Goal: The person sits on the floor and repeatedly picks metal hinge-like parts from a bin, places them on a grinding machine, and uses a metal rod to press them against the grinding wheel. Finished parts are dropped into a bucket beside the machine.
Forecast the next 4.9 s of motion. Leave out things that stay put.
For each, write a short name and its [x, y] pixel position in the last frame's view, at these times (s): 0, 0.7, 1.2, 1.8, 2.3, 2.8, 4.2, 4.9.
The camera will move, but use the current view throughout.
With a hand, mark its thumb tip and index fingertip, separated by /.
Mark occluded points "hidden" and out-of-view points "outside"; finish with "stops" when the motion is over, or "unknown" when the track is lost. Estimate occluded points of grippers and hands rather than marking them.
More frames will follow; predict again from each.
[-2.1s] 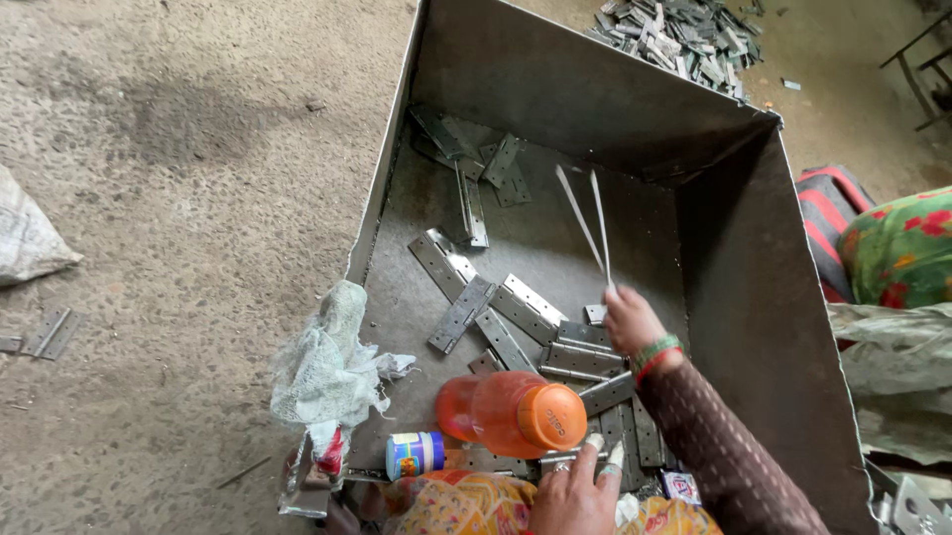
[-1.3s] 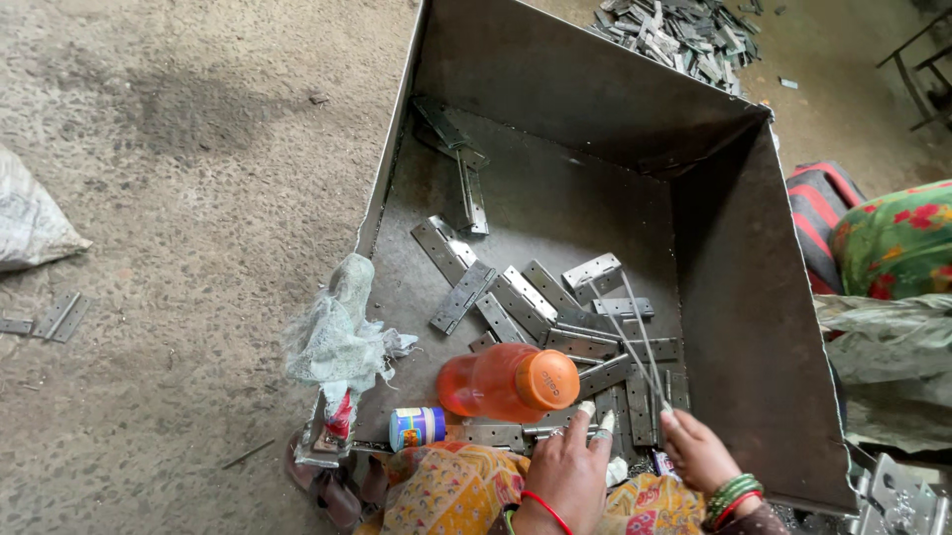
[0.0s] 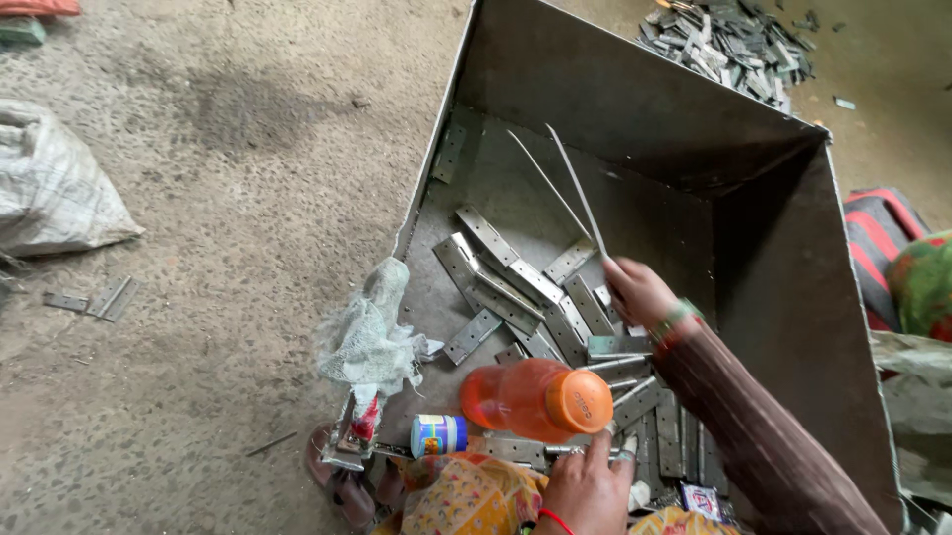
bent metal wire rod: [583, 211] [581, 243] [543, 182] [512, 253] [628, 390] [626, 221] [918, 343] [918, 343]
metal hinge: hidden hidden hidden hidden hidden hidden [674, 381] [637, 348]
left hand: [620, 478]/[618, 461] [638, 467]/[630, 462] [621, 467]/[618, 459] [610, 470]/[611, 457] [610, 465]/[622, 433] [606, 463]/[614, 437] [645, 449]/[655, 429] [635, 369]/[627, 356]
right hand: [605, 262]/[611, 289] [612, 284]/[619, 308] [553, 218]/[558, 242] [563, 305]/[571, 328] [673, 452]/[678, 479] [634, 285]/[630, 292] outside outside/[643, 532]

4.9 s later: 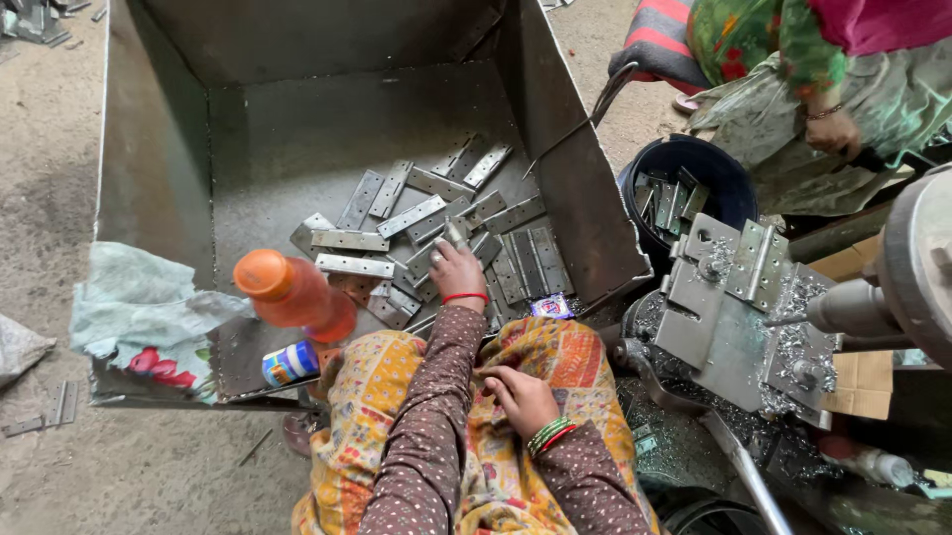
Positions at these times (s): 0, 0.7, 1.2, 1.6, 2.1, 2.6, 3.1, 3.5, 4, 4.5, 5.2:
metal hinge: [457, 238] [483, 269] [716, 322] [729, 306] [733, 291] [737, 254] [735, 249] [733, 260] [730, 275] [728, 289] [730, 286]
metal machine lever: [736, 453] [736, 453] [731, 435] [692, 423] [691, 428] [678, 428] [670, 450] [702, 432] [713, 421] [727, 406] [695, 423]
left hand: [462, 255]/[454, 248] [471, 270]/[448, 249] [728, 377]/[690, 332] [728, 350]/[702, 324] [706, 327]/[698, 307] [710, 305]/[698, 297] [706, 289]/[696, 287] [756, 302]/[747, 292] [768, 328]/[766, 308] [692, 322]/[700, 291] [684, 311]/[686, 300]
right hand: [490, 381]/[486, 373] [523, 399]/[515, 388] [709, 449]/[747, 430] [677, 458]/[705, 450] [672, 458]/[695, 457] [663, 455]/[688, 451] [661, 460]/[680, 460] [685, 469]/[701, 471] [668, 458]/[667, 453] [730, 417]/[748, 425] [706, 433]/[726, 432]

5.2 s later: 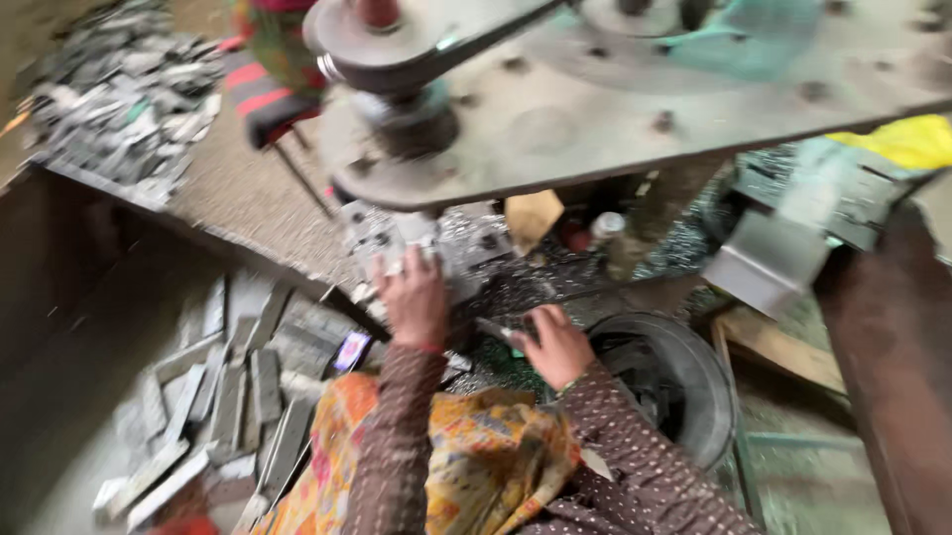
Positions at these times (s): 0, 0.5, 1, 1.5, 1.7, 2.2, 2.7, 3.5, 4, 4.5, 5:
metal hinge: [419, 238] [434, 269] [443, 268] [437, 264] [437, 275] [429, 253] [422, 225] [414, 219] stops
metal hinge: hidden hidden hidden hidden hidden hidden hidden hidden [286, 358] [289, 343] [442, 283]
metal machine lever: [506, 334] [520, 345] [535, 357] [529, 353] [531, 348] [533, 362] [537, 365] [551, 338] [539, 344] [529, 338] [528, 340]
left hand: [428, 272]/[424, 263] [460, 304]/[434, 290] [469, 309]/[453, 296] [455, 304]/[448, 293] [453, 313]/[447, 295] [449, 290]/[445, 285] [456, 268]/[447, 264] [381, 301]/[363, 281] [297, 374]/[288, 370] [287, 361]/[259, 361] [462, 311]/[426, 288]
right hand: [517, 335]/[531, 320] [529, 345]/[539, 329] [540, 386]/[550, 352] [537, 386]/[552, 356] [533, 387]/[552, 357] [536, 384]/[552, 368] [540, 386]/[556, 372] [556, 354]/[570, 334] [546, 344]/[555, 322] [539, 345]/[545, 324] [533, 346]/[540, 325]

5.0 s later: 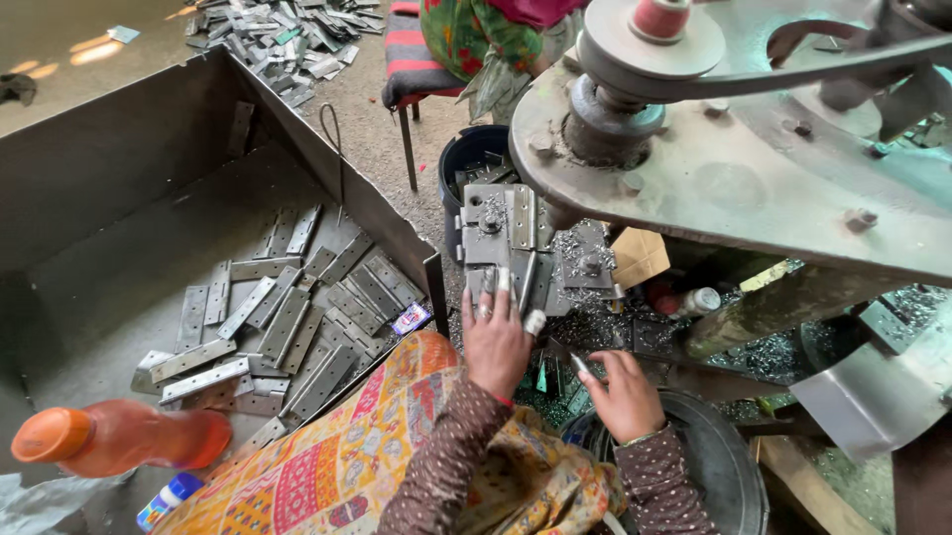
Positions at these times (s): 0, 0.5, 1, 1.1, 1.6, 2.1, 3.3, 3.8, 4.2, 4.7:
metal hinge: [525, 282] [530, 267] [528, 267] [531, 262] [530, 246] [528, 247] [533, 253] [543, 285] [512, 256] [534, 260]
metal machine lever: [580, 366] [572, 387] [567, 394] [569, 388] [570, 390] [569, 391] [574, 360] [574, 367] [579, 373] [579, 364]
left hand: [534, 315]/[508, 281] [541, 307]/[524, 282] [539, 314]/[525, 297] [537, 319]/[524, 302] [532, 293]/[522, 283] [532, 299]/[525, 289] [539, 307]/[532, 296] [537, 297]/[535, 290] [506, 281]/[495, 255] [551, 303]/[532, 280]
right hand: [584, 373]/[595, 356] [564, 412]/[586, 388] [566, 415]/[583, 402] [563, 416]/[581, 398] [561, 416]/[583, 409] [562, 417]/[587, 409] [584, 369]/[597, 354] [589, 360]/[604, 347] [592, 362]/[603, 352] [588, 376]/[608, 358]

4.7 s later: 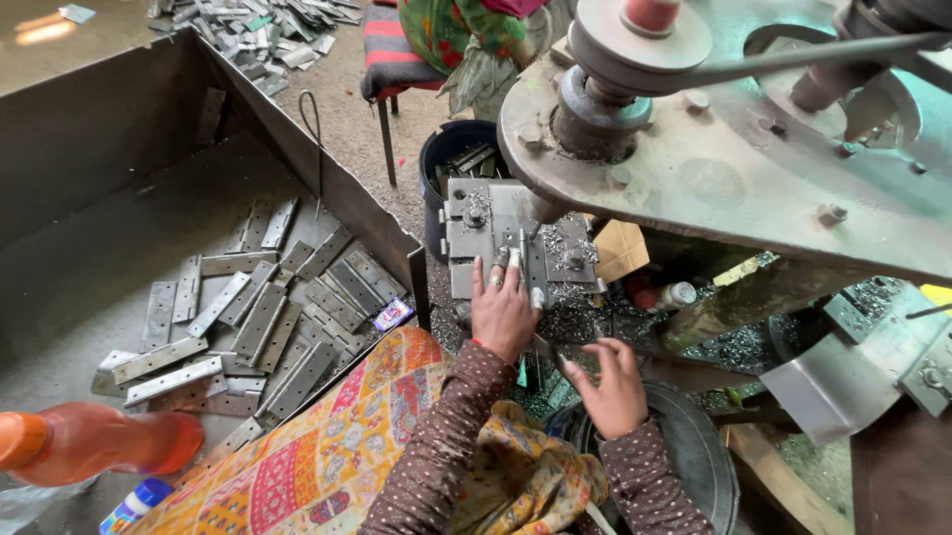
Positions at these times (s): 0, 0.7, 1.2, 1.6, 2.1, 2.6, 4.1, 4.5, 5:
metal hinge: [519, 257] [515, 241] [514, 236] [511, 224] [513, 213] stops
metal hinge: hidden hidden hidden hidden hidden hidden [316, 344] [318, 325] [513, 281]
metal machine lever: [562, 361] [559, 388] [556, 383] [552, 392] [555, 396] [585, 367] [581, 362] [570, 363] [563, 357]
left hand: [535, 300]/[516, 277] [523, 278]/[509, 263] [518, 283]/[512, 274] [518, 270]/[512, 263] [516, 257]/[511, 257] [343, 326]/[335, 318] [308, 351]/[308, 345] [318, 347]/[299, 324] [527, 314]/[506, 284]
right hand: [571, 373]/[590, 355] [550, 401]/[574, 399] [549, 404]/[567, 395] [544, 408]/[565, 402] [551, 415]/[570, 400] [596, 360]/[607, 345] [592, 352]/[605, 341] [584, 358]/[596, 347] [572, 362]/[583, 348]

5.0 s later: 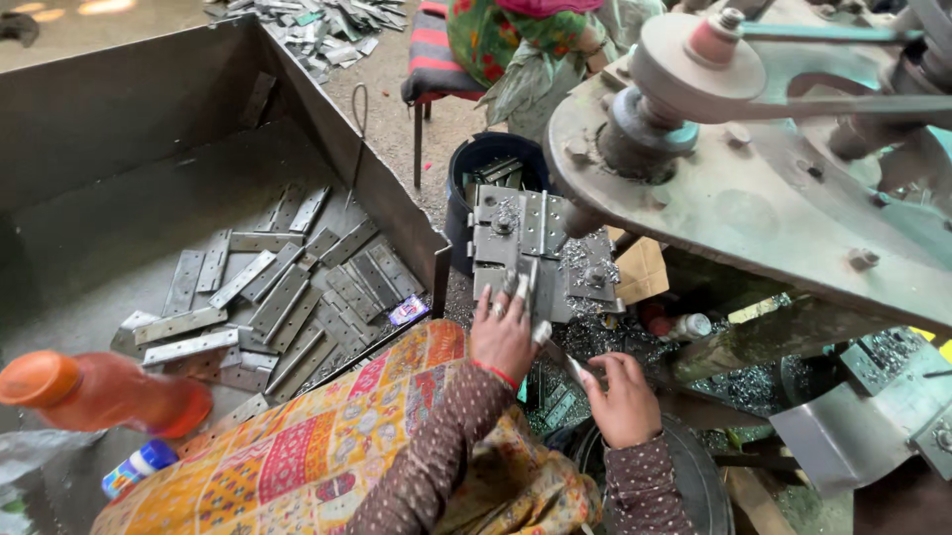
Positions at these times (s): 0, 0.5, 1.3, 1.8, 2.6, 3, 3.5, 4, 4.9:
metal hinge: [533, 287] [538, 268] [545, 261] [544, 239] [543, 218] [543, 228] [572, 328] [510, 260] [544, 276]
metal machine lever: [576, 367] [560, 398] [579, 376] [565, 394] [573, 390] [579, 386] [581, 393] [581, 390] [576, 383]
left hand: [545, 321]/[526, 290] [545, 301]/[529, 273] [547, 304]/[536, 287] [539, 285]/[532, 271] [535, 261]/[529, 265] [538, 280]/[533, 271] [552, 325]/[543, 313] [544, 276]/[544, 271] [549, 319]/[536, 303]
right hand: [584, 373]/[596, 359] [559, 413]/[574, 400] [565, 403]/[596, 392] [553, 418]/[574, 409] [560, 414]/[583, 408] [574, 397]/[592, 383] [600, 370]/[617, 354] [598, 372]/[610, 358] [583, 391]/[597, 377]

